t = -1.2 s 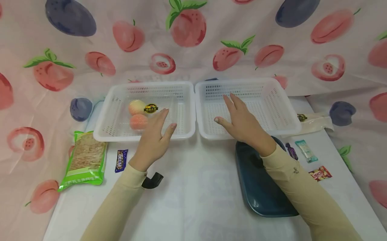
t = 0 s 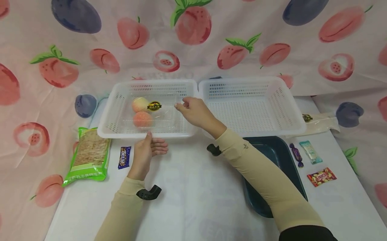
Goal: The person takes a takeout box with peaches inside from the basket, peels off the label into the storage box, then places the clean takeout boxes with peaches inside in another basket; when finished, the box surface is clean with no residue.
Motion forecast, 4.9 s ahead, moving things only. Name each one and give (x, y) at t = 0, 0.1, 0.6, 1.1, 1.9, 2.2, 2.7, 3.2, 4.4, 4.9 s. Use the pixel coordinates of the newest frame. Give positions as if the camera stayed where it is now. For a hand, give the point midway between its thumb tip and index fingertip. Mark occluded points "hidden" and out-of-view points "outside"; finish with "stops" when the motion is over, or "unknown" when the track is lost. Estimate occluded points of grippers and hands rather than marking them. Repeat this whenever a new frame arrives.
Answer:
clear plastic takeout box with peaches: (154, 110) (154, 110) (154, 110) (154, 111) (154, 112) (153, 111) (154, 109) (161, 104) (182, 127) (193, 143)
round black and yellow label: (154, 106) (154, 106) (154, 106) (155, 107) (154, 107) (153, 106) (154, 103) (162, 97) (188, 120) (199, 138)
left hand: (159, 137) (158, 137) (159, 137) (159, 137) (160, 137) (159, 137) (160, 138) (160, 138) (165, 132) (158, 137)
right hand: (180, 104) (179, 104) (178, 113) (176, 116) (174, 120) (173, 117) (176, 109) (188, 109) (221, 131) (232, 149)

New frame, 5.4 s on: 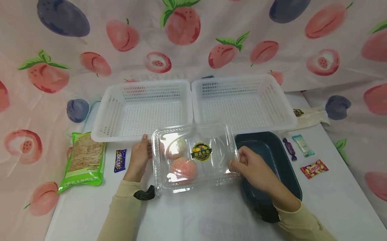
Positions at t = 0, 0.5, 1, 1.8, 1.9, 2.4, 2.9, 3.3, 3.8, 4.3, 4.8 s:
clear plastic takeout box with peaches: (196, 157) (201, 166) stops
round black and yellow label: (201, 152) (205, 162) (203, 165) (206, 162) stops
left hand: (153, 139) (155, 139) (155, 139) (154, 138) (154, 139) (152, 140) (160, 151) (171, 158) (174, 160) stops
right hand: (233, 161) (236, 173) (233, 175) (237, 162) (237, 162) (238, 158) (241, 137) (214, 138) (208, 157) (210, 156) (212, 156)

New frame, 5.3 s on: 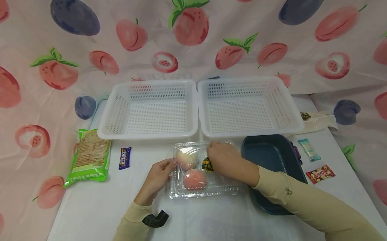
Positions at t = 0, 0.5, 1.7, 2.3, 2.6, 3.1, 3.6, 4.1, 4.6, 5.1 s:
round black and yellow label: (210, 164) (210, 164) (233, 146) (256, 147) (260, 152) (259, 157) (257, 157) stops
right hand: (215, 157) (215, 158) (239, 143) (262, 143) (266, 149) (264, 152) (260, 153) (260, 155) (251, 155) (251, 153)

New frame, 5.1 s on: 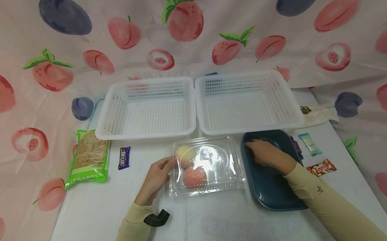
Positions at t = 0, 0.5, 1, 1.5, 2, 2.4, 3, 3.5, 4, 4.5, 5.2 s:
clear plastic takeout box with peaches: (206, 165) (206, 165) (206, 165) (206, 165) (206, 165) (208, 167) (209, 168) (209, 170) (205, 159) (205, 136) (223, 102)
left hand: (177, 159) (177, 159) (177, 159) (177, 159) (177, 159) (178, 159) (181, 164) (181, 168) (172, 156) (169, 133) (188, 104)
right hand: (251, 150) (250, 151) (263, 107) (284, 90) (293, 103) (298, 104) stops

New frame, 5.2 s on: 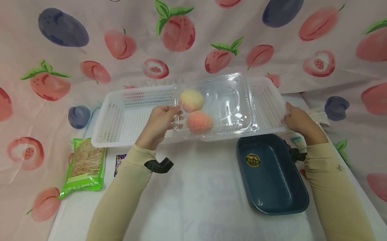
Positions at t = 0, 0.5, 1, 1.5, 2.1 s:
clear plastic takeout box with peaches: (215, 107) (226, 101) (231, 100) (233, 105) hidden
left hand: (182, 110) (199, 101) (203, 99) (210, 104) unknown

